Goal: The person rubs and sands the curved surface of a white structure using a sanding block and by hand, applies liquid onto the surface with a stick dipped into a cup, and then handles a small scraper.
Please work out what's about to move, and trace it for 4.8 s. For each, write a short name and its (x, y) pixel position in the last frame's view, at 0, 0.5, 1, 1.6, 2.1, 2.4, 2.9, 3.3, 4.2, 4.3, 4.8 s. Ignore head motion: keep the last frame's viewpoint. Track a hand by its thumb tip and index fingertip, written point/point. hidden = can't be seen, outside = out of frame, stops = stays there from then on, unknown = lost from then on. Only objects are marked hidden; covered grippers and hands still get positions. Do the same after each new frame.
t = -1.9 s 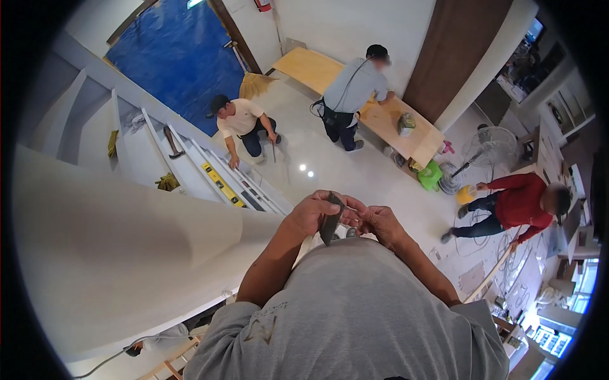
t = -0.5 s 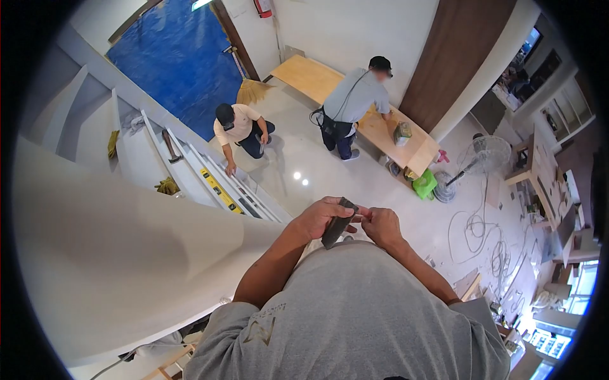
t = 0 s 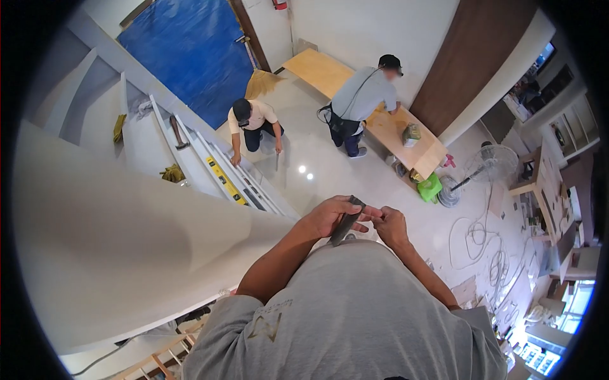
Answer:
dark gray sandpaper piece: (346, 221) (348, 222) (217, 164) (169, 195) (155, 168) (144, 200) (154, 201) (120, 229) (178, 281) stops
left hand: (358, 206)/(368, 209) (358, 207)/(367, 208) (245, 181)/(215, 117) (223, 371)/(247, 290) (190, 319)/(208, 215) (182, 304)/(194, 211) (141, 245)/(143, 172) (106, 246)/(93, 194) (186, 292)/(186, 280) (187, 291)/(190, 281) (174, 283)/(200, 283)
right hand: (376, 217)/(377, 218) (378, 220)/(379, 220) (517, 325)/(526, 268) (493, 350)/(503, 308) (479, 359)/(489, 318) outside/(434, 365) (386, 366)/(370, 331) (347, 253)/(329, 216) (401, 252)/(402, 253) (400, 249)/(402, 250) (388, 225)/(392, 225)

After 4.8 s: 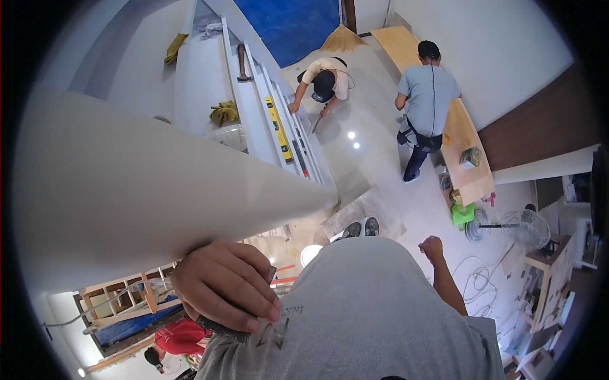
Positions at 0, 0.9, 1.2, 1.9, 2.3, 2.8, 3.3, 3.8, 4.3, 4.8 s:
left hand: (222, 322)/(254, 326) (220, 320)/(260, 317) (239, 330)/(266, 322) (244, 332)/(265, 324) (240, 331)/(264, 322) (242, 333)/(266, 325) (242, 333)/(265, 320) (250, 330)/(268, 319) stops
right hand: (420, 246)/(424, 248) (424, 251)/(424, 259) (426, 245)/(426, 254) (421, 253)/(420, 257) (421, 258)/(421, 259) (423, 262)/(422, 262) (422, 258)/(421, 261) (422, 257)/(422, 261) (419, 257)/(421, 263) (420, 261)/(420, 262)

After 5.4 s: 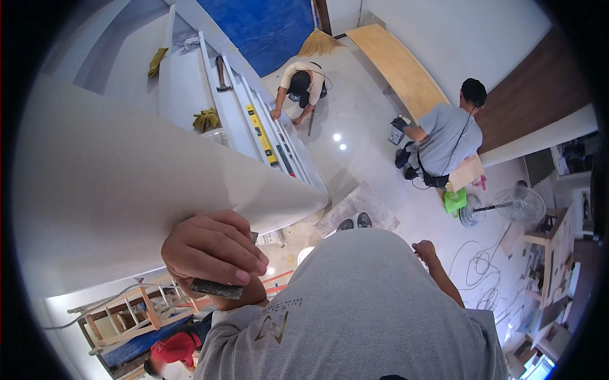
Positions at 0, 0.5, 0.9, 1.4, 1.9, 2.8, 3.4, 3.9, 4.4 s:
dark gray sandpaper piece: (223, 282) (238, 261) (386, 205) (401, 222) (400, 227) (396, 230) (400, 233) stops
left hand: (225, 299)/(242, 281) (262, 267)/(269, 248) (396, 206)/(398, 202) (402, 236)/(420, 226) (396, 230)/(416, 230) (393, 242)/(404, 238) (400, 242)/(407, 239) (402, 237)/(416, 237) (392, 234)/(413, 242)
right hand: (413, 251)/(414, 252) (409, 240)/(411, 241) (414, 215)/(411, 208) (422, 224)/(417, 224) (418, 230)/(413, 220) (412, 233)/(411, 232) (419, 229)/(416, 236) (423, 231)/(414, 239) (424, 252)/(414, 254)

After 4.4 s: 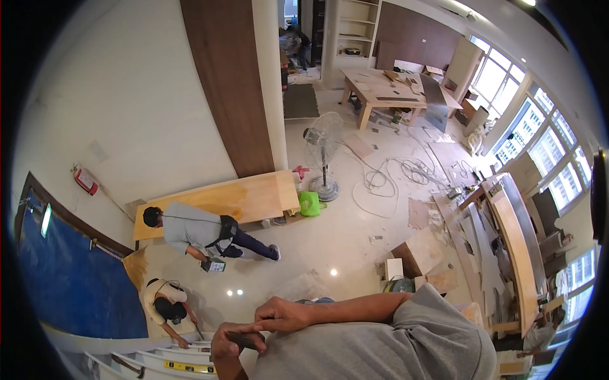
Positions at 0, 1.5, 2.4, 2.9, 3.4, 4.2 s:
dark gray sandpaper piece: (242, 340) (248, 345) (249, 332) (256, 335) outside outside
left hand: (235, 349)/(256, 327) (251, 353)/(266, 329) (257, 333)/(264, 315) (264, 341)/(267, 324) outside outside
right hand: (257, 328)/(266, 330) (269, 333)/(272, 327) (273, 312)/(272, 309) (264, 318)/(270, 316) (289, 291)/(297, 288) (299, 279)/(299, 272)

